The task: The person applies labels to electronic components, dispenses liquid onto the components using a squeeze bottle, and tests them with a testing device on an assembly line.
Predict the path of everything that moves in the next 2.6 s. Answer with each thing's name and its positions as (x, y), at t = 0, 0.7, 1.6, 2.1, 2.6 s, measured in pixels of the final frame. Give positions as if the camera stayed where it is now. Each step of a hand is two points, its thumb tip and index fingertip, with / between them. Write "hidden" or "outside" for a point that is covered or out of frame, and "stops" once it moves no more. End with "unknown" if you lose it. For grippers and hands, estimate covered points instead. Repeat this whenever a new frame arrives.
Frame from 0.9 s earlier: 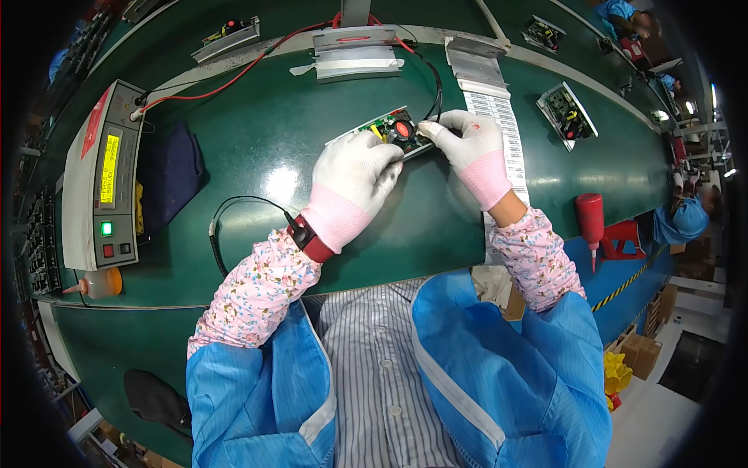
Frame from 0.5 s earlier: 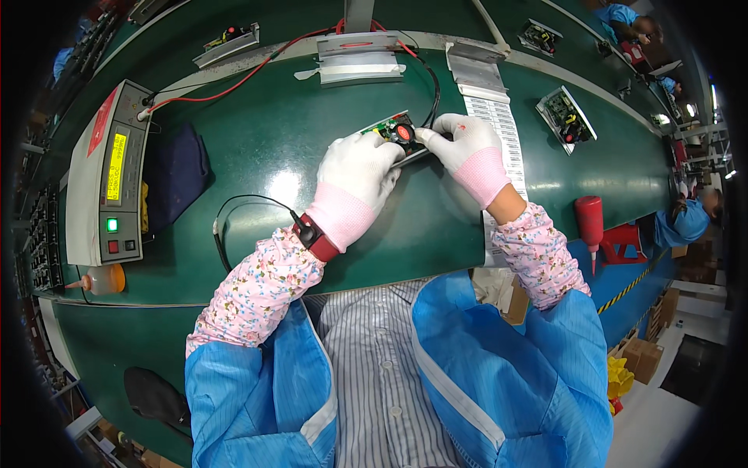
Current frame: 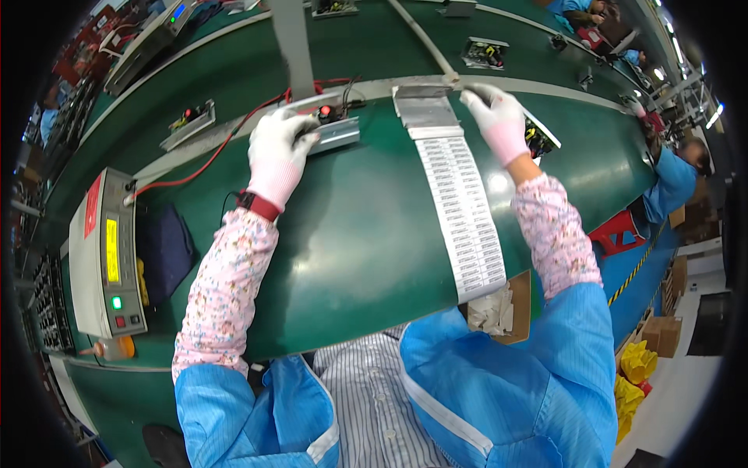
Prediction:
circuit board in metal housing: (484, 54) (474, 59) (328, 230) (337, 220) (337, 220)
left hand: (312, 140)/(313, 126) (199, 318)/(188, 301) (123, 298)/(103, 296) (288, 272)/(286, 249) (454, 291)/(455, 270)
right hand: (465, 98)/(467, 91) (481, 55)/(480, 49) (335, 210)/(307, 180) (511, 253)/(519, 234) (506, 278)/(513, 253)

